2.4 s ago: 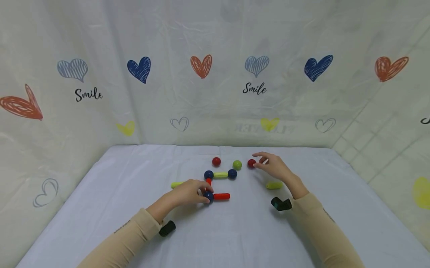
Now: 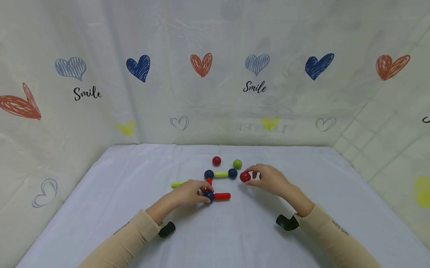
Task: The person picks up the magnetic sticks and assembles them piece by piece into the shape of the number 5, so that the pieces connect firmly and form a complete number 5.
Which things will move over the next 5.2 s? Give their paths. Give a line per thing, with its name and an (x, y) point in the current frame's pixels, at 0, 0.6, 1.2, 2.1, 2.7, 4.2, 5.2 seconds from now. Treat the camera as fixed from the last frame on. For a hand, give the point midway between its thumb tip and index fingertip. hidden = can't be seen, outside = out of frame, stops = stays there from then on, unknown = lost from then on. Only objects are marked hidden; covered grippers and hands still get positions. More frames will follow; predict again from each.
red magnetic ball: (245, 177) (240, 189) (238, 193) (236, 196) stops
yellow-green magnetic stick: (276, 185) (276, 185) (276, 185) (276, 185) (276, 185) (275, 185) (266, 184)
right hand: (252, 180) (246, 192) (244, 196) (242, 198) (242, 197) (276, 185) (270, 186)

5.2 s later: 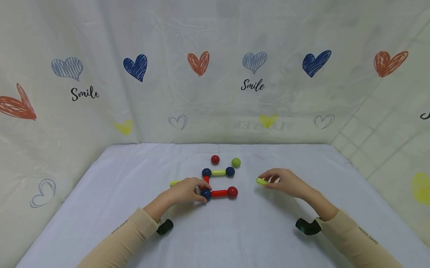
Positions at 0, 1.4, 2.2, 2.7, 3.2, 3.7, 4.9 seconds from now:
yellow-green magnetic stick: (264, 182) (241, 206) (236, 205) (235, 206) (236, 207) (232, 205) (232, 205)
left hand: (215, 197) (215, 197) (215, 197) (215, 197) (212, 171) (219, 160) (220, 160)
right hand: (268, 184) (246, 198) (243, 196) (241, 197) stops

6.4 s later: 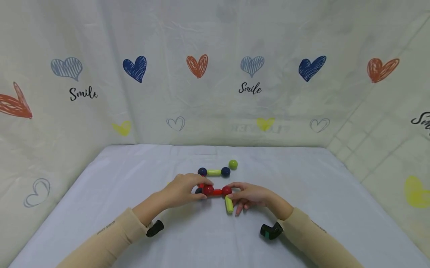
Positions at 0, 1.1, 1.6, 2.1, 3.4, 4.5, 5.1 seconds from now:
red magnetic ball: (208, 191) (221, 218) (226, 215) stops
yellow-green magnetic stick: (176, 184) (176, 184) (176, 184) (176, 184) (176, 184) (176, 182) (184, 190)
left hand: (215, 192) (229, 221) (234, 219) (234, 218) (180, 182) (179, 185) (188, 193)

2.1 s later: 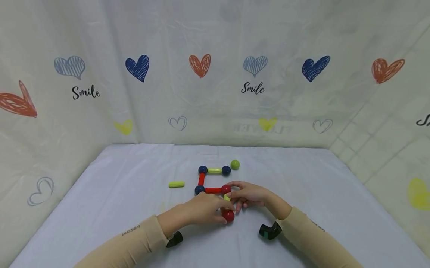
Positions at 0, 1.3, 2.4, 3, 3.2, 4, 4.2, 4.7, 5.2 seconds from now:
yellow-green magnetic stick: (177, 185) (177, 185) (177, 182) (186, 191) (191, 195) (201, 209) (206, 213) (211, 216) (214, 217)
left hand: (236, 219) (182, 181) (181, 184) (189, 193) (194, 198) (205, 212) (209, 216) (216, 220) (219, 222)

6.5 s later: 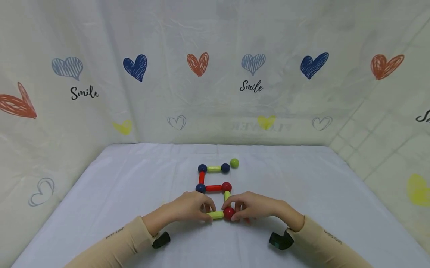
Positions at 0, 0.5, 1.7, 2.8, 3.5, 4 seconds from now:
lime-green magnetic ball: (234, 163) (234, 163) (235, 163) (214, 157) (193, 190) (196, 206)
left hand: (219, 218) (224, 170) (243, 164) (223, 160) (200, 192) (203, 210)

